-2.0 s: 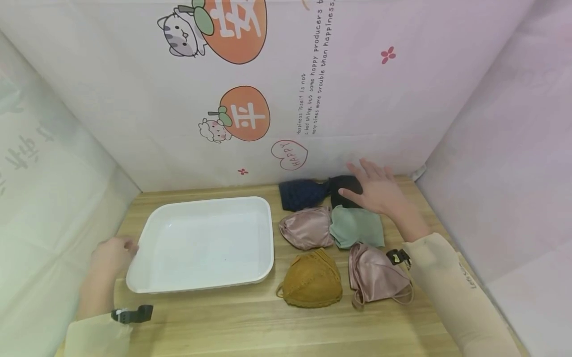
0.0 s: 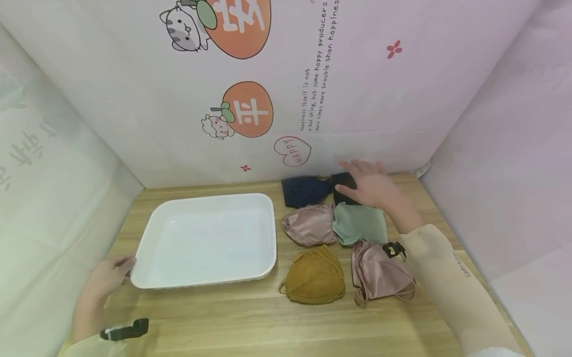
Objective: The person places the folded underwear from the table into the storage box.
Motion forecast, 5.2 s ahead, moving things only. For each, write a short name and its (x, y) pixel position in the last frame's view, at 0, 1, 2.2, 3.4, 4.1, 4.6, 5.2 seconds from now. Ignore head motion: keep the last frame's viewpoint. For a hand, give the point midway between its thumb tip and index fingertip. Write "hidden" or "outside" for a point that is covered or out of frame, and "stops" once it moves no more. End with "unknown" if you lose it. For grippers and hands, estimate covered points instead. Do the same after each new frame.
right hand: (344, 174) (335, 176) (324, 182) (320, 187) (320, 190) stops

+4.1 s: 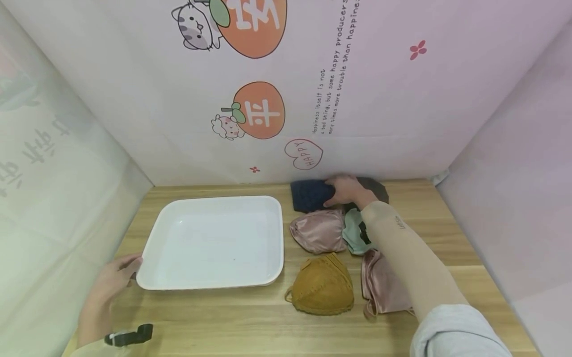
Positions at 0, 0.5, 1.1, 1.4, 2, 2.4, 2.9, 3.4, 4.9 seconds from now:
navy blue folded bra: (313, 194) (312, 195) (309, 196) (307, 195) (302, 188) (301, 186) (297, 185) (286, 185) (245, 194)
right hand: (330, 194) (330, 194) (330, 198) (327, 194) (322, 186) (323, 187) (320, 185) (310, 185) (275, 193)

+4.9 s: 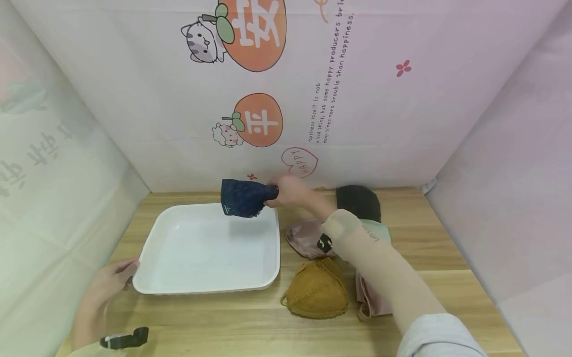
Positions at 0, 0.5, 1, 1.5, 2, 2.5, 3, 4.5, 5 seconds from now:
navy blue folded bra: (244, 197) (228, 202) (216, 207) (205, 211) (197, 216) (192, 219) (186, 223) (191, 241) (192, 241)
right hand: (272, 198) (257, 203) (245, 207) (234, 211) (224, 214) (218, 218) (212, 221) (211, 222) (216, 219)

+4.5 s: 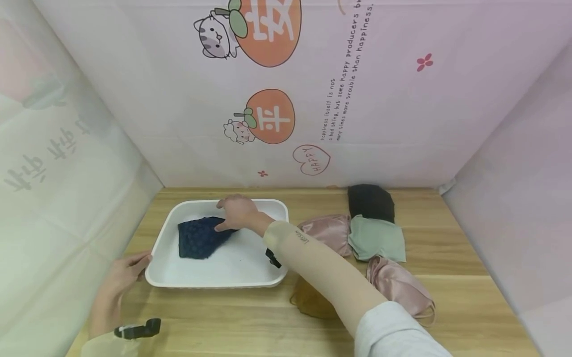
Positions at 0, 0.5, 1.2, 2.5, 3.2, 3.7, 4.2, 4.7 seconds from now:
right hand: (221, 219) (226, 216) (239, 212) (285, 193) (316, 187) (324, 184) (332, 182) (342, 182)

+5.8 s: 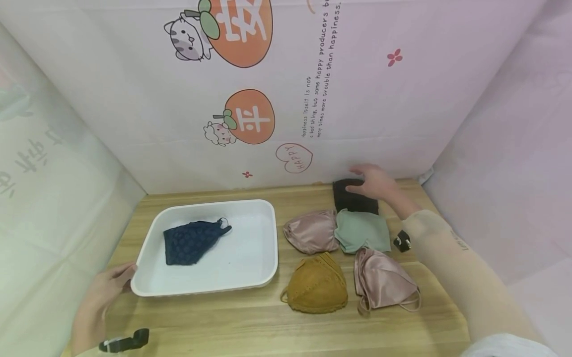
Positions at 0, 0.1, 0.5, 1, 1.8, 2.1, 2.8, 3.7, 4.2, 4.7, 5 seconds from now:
right hand: (355, 179) (357, 179) (363, 181) (368, 183) (372, 190) (371, 191) (371, 195) stops

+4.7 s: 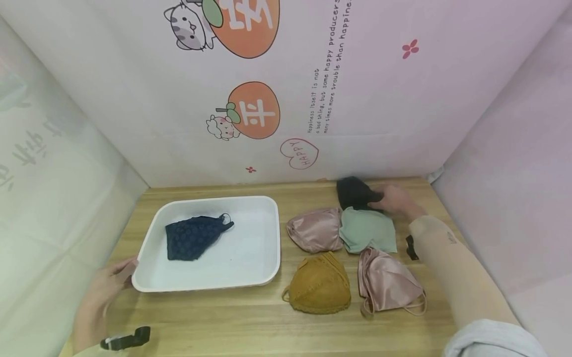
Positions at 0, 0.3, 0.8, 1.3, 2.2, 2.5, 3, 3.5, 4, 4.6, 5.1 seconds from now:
black folded bra: (357, 193) (360, 194) (360, 191) (358, 189) (351, 186) (347, 184) (340, 184) (331, 183) (320, 183) (308, 181) (294, 181)
right hand: (376, 197) (377, 196) (377, 189) (378, 186) (372, 183) (368, 183) (362, 181) (353, 178) (342, 177) (330, 176) (317, 175)

